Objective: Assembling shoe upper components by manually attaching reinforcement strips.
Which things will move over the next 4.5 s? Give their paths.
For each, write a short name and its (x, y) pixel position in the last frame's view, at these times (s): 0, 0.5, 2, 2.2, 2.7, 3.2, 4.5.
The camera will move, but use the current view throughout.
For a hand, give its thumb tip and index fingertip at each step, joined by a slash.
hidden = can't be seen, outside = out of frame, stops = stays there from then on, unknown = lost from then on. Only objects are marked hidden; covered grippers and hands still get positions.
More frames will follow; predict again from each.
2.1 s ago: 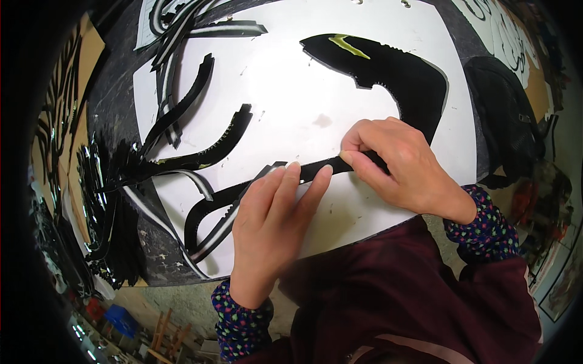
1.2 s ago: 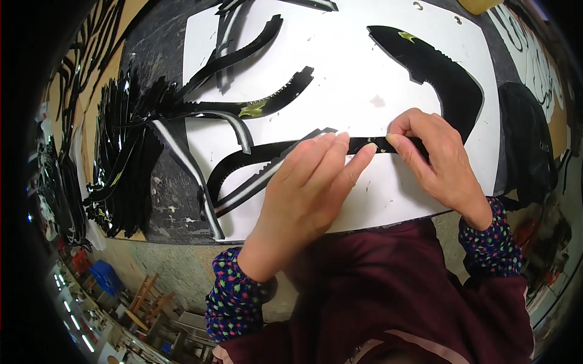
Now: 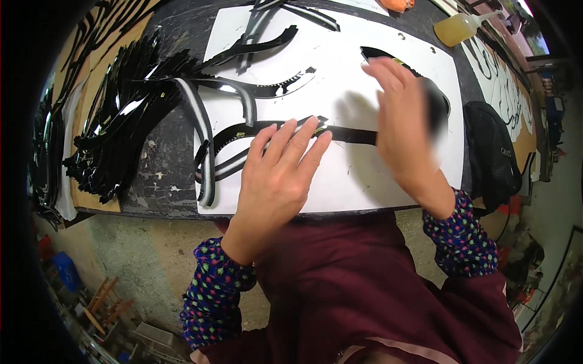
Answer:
glossy black shoe upper: (435, 98) (435, 98) hidden hidden (50, 117) (54, 135) hidden
curved black reinforcement strip: (251, 130) (236, 132) hidden (100, 36) hidden hidden hidden
curved black reinforcement strip: (232, 164) (232, 164) (232, 164) (232, 164) (232, 164) (232, 164) (285, 162)
curved black reinforcement strip: (260, 91) (260, 91) (260, 91) (260, 91) (260, 91) (260, 91) (251, 103)
left hand: (297, 158)/(324, 133) (296, 149)/(313, 126) unknown
right hand: (380, 106)/(365, 67) (381, 71)/(389, 45) unknown

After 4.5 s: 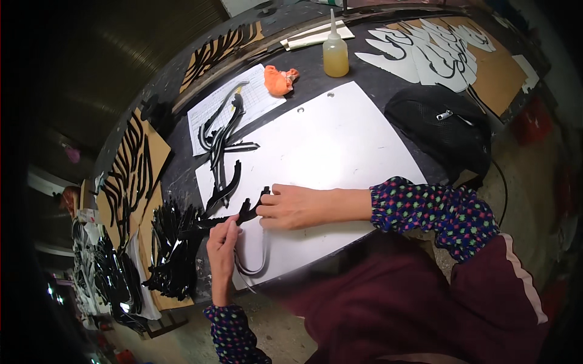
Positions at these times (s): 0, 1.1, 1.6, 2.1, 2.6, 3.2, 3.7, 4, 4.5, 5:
curved black reinforcement strip: (266, 244) (308, 188) (322, 196) (342, 186) (312, 194) (293, 197) (283, 219) (285, 217) (288, 221) (269, 233)
glossy black shoe upper: hidden hidden hidden hidden (415, 58) (410, 46) (356, 177) (356, 177) (356, 177) (361, 186)
glossy black shoe upper: hidden hidden hidden hidden hidden hidden hidden (497, 82) (419, 87) (419, 87)
curved black reinforcement strip: (239, 218) (235, 202) stops
left hand: (234, 225)/(236, 216) (293, 236)/(286, 222) (179, 203)/(180, 201) (322, 199)/(309, 170) (299, 213)/(301, 196) (278, 219)/(284, 199) (264, 241)/(274, 219) (275, 234)/(281, 213) (287, 233)/(283, 216) (296, 231)/(294, 216)
right hand: (278, 221)/(271, 219) (340, 161)/(342, 161) (351, 154)/(350, 152) (358, 166)/(351, 162) (394, 64)/(404, 58) (378, 49)/(396, 30) (441, 98)/(457, 63) (491, 92)/(485, 85) (424, 132)/(412, 108) (362, 144)/(374, 126)

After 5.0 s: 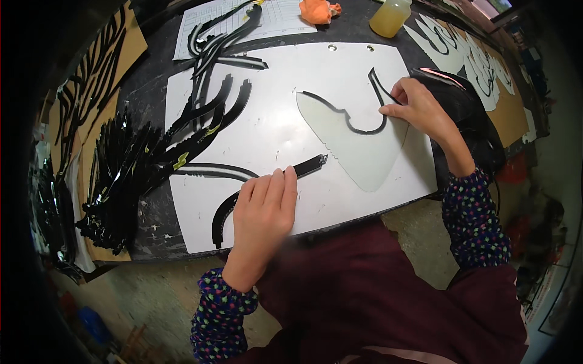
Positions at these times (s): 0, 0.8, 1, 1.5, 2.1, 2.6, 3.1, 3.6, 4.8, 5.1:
curved black reinforcement strip: (251, 187) (265, 189) (267, 188) (264, 191) (264, 191) (265, 192) (266, 191) (261, 195) stops
glossy black shoe upper: (366, 157) (378, 100) (376, 104) (361, 100) (361, 101) (351, 100) (362, 101) (368, 103) (373, 105) (374, 105)
left hand: (283, 189)/(287, 170) (284, 193)/(304, 170) (277, 194)/(304, 170) (281, 198)/(304, 173) (284, 199)/(303, 173) (282, 198)/(303, 173) (282, 199)/(303, 174) (279, 207)/(299, 182) (268, 201)/(299, 179) (266, 200)/(298, 178)
right hand: (381, 112)/(398, 100) (357, 170)/(363, 148) (349, 162)/(353, 148) (346, 159)/(355, 160) (344, 167)/(351, 165) (353, 174)/(359, 172) (347, 168)/(354, 167) (340, 166)/(347, 169) (335, 164)/(345, 169) (335, 164)/(344, 169)

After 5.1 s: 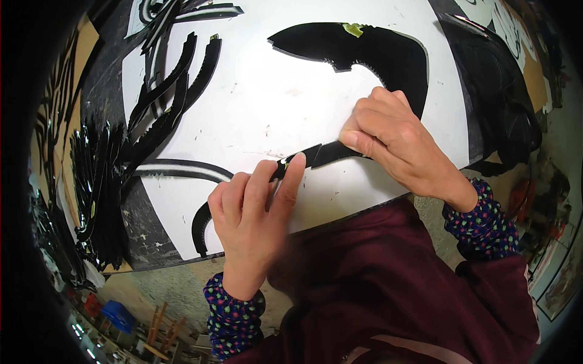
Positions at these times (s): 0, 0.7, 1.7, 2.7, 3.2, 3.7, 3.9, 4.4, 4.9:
curved black reinforcement strip: (246, 182) (246, 183) (235, 181) (235, 182) (238, 183) (239, 182) (239, 182) (237, 182) (234, 187)
glossy black shoe upper: (397, 56) (400, 58) (392, 57) (393, 56) (396, 56) (397, 56) (399, 56) (404, 58) (410, 60)
left hand: (259, 186)/(297, 157) (259, 186)/(297, 156) (268, 182)/(299, 154) (270, 181)/(303, 156) (273, 181)/(320, 155) unknown
right hand: (346, 138)/(357, 143) (345, 137)/(354, 141) (349, 131)/(358, 137) (348, 131)/(360, 131) stops

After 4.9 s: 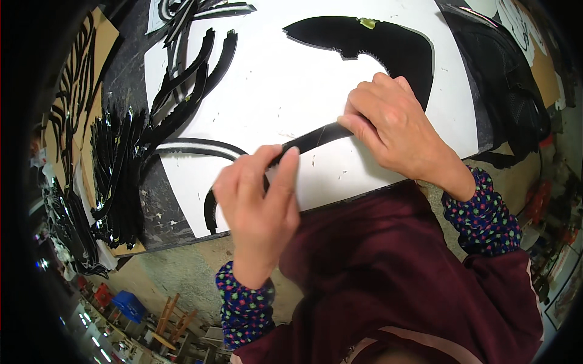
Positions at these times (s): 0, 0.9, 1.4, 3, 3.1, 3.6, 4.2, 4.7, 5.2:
curved black reinforcement strip: (246, 167) (244, 169) (241, 169) (277, 191) (220, 325) (151, 307) hidden hidden hidden
glossy black shoe upper: (405, 50) (401, 45) (389, 50) (560, 183) hidden (99, 344) (63, 228) (70, 221) hidden
curved black reinforcement strip: (182, 146) (182, 146) (182, 146) (182, 146) (182, 146) (210, 144) (217, 156) (201, 158) (235, 145)
curved black reinforcement strip: (193, 102) (193, 102) (193, 102) (193, 102) (193, 102) (193, 102) (193, 102) (193, 102) (226, 94)
left hand: (283, 176)/(301, 146) (310, 173)/(315, 142) (308, 173)/(313, 145) (478, 278)/(487, 197) (420, 347)/outside unknown
right hand: (345, 119)/(359, 118) (359, 119)/(348, 98) (357, 139)/(333, 122) unknown

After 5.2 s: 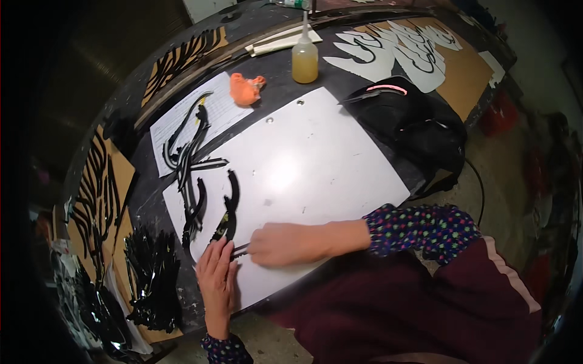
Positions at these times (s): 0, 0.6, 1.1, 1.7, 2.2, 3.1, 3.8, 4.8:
glossy black shoe upper: (396, 96) (396, 83) (325, 146) stops
curved black reinforcement strip: (241, 250) (246, 241) (245, 249) (236, 268) (255, 272) (238, 276) (285, 260) (252, 249)
curved black reinforcement strip: (195, 209) (195, 209) (195, 209) (196, 210) (196, 209) (184, 211) (178, 210) (179, 219)
curved black reinforcement strip: (228, 218) (206, 230) (206, 230) (206, 224) (206, 226) (192, 229) (182, 232) (185, 258)
left hand: (231, 264)/(229, 245) (236, 251)/(235, 233) (240, 241)/(236, 231) (216, 243)/(208, 237) (216, 240)/(209, 239) (195, 240)/(186, 234) (194, 256)/(194, 233) (269, 237)/(254, 217)
right hand: (270, 258)/(264, 253) (404, 78)/(406, 58) (345, 138)/(333, 117) (309, 229)/(301, 223) (338, 227)/(331, 225) (283, 235)/(277, 232) (308, 198)/(308, 192) (282, 237)/(271, 223)

